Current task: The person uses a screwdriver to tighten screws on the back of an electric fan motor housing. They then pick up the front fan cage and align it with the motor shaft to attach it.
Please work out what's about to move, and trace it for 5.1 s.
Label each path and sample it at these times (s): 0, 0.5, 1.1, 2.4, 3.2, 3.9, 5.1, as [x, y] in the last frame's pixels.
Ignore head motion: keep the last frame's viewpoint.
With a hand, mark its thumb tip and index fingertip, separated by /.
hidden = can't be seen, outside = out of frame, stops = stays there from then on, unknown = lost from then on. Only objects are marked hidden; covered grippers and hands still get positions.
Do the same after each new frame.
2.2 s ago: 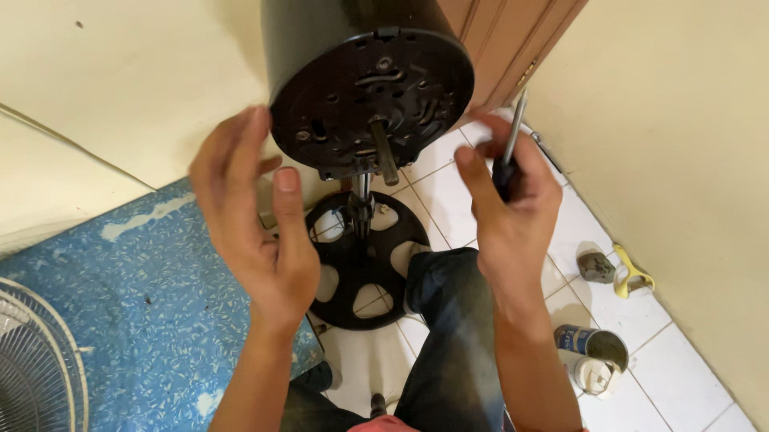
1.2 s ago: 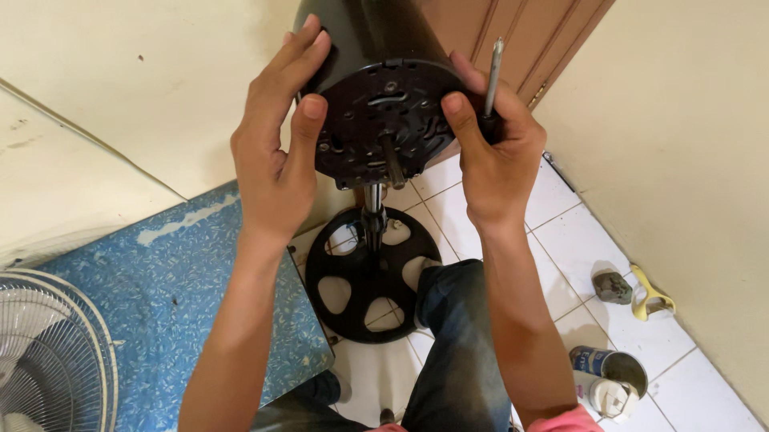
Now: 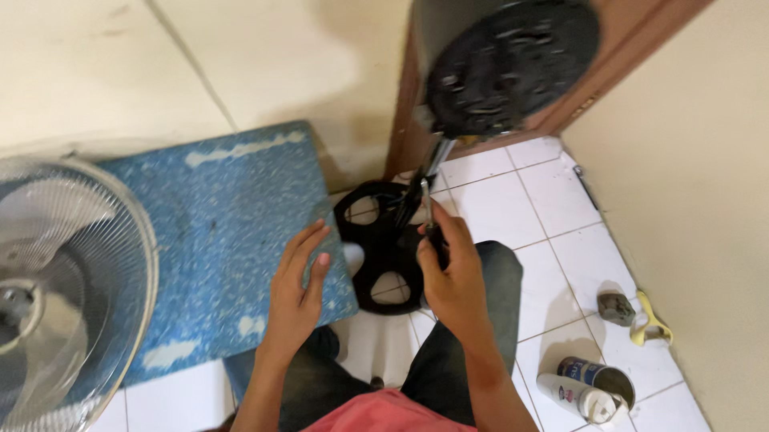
black-handled screwdriver: [433, 226] [329, 277] [297, 276] [289, 277] hidden hidden [292, 266]
wire fan cage with open center ring: [30, 298] [30, 298] [30, 298] [30, 298] [30, 298] [29, 330] [111, 185]
left hand: [326, 255]/[327, 229] [255, 315]/[246, 296] [242, 323]/[234, 309] [144, 371]/[133, 359] outside outside outside
right hand: [420, 239]/[428, 199] [307, 295]/[303, 274] [282, 290]/[271, 276] [246, 301]/[235, 282] [174, 268]/[161, 217] [191, 250]/[186, 219] [375, 220]/[382, 181]

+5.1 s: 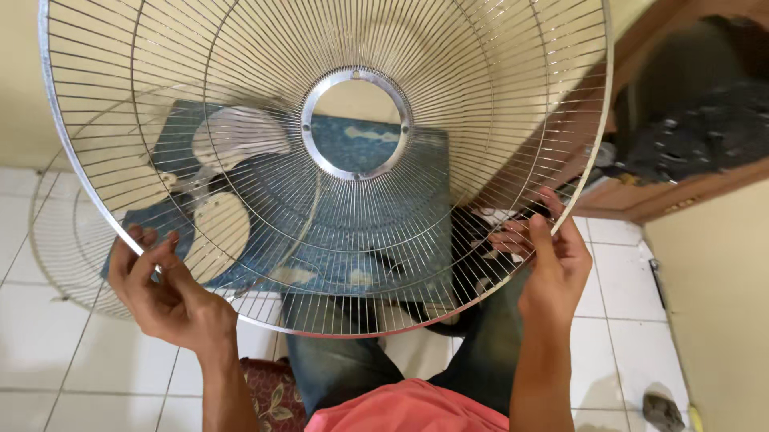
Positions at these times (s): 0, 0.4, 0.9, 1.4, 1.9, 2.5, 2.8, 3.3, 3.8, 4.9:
wire fan cage with open center ring: [356, 124] [507, 134] [724, 166] outside [748, 160] [706, 168] [699, 168] [692, 169] [688, 160] [688, 160]
left hand: [167, 256]/[169, 247] [276, 214]/[229, 188] [449, 187]/[423, 150] [526, 173]/[498, 146] [521, 161]/[493, 137] [509, 165]/[498, 147] [505, 170]/[498, 156] [502, 186]/[492, 171] [476, 225]/[462, 207] [346, 236]/[333, 222]
right hand: [534, 216]/[541, 191] [656, 277]/[676, 250] outside outside outside outside [768, 263]/outside [738, 274]/[754, 269] [634, 269]/[660, 254] [370, 227]/[362, 201]

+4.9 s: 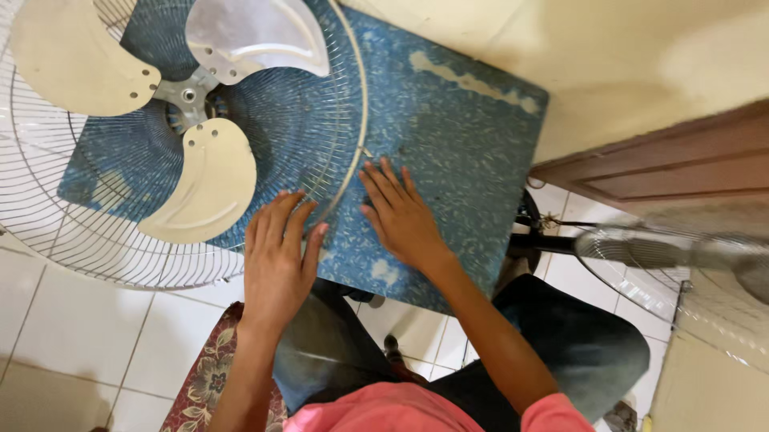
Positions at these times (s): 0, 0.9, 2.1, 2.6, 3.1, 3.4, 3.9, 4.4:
wire fan cage with open center ring: [703, 282] [703, 282] [703, 282] [703, 282] [703, 282] [703, 282] [743, 254] [720, 246]
small metal screw: hidden hidden hidden hidden hidden [721, 424] outside outside
left hand: [323, 226]/[310, 202] [338, 217]/[318, 188] [354, 245]/[345, 220] [414, 278]/[414, 256] [548, 359]/[566, 337] [638, 379]/[674, 361] outside outside
right hand: [363, 208]/[363, 171] [327, 187]/[320, 143] [393, 243]/[395, 208] [499, 295]/[499, 288] [641, 391]/[670, 399] [718, 430]/outside outside outside

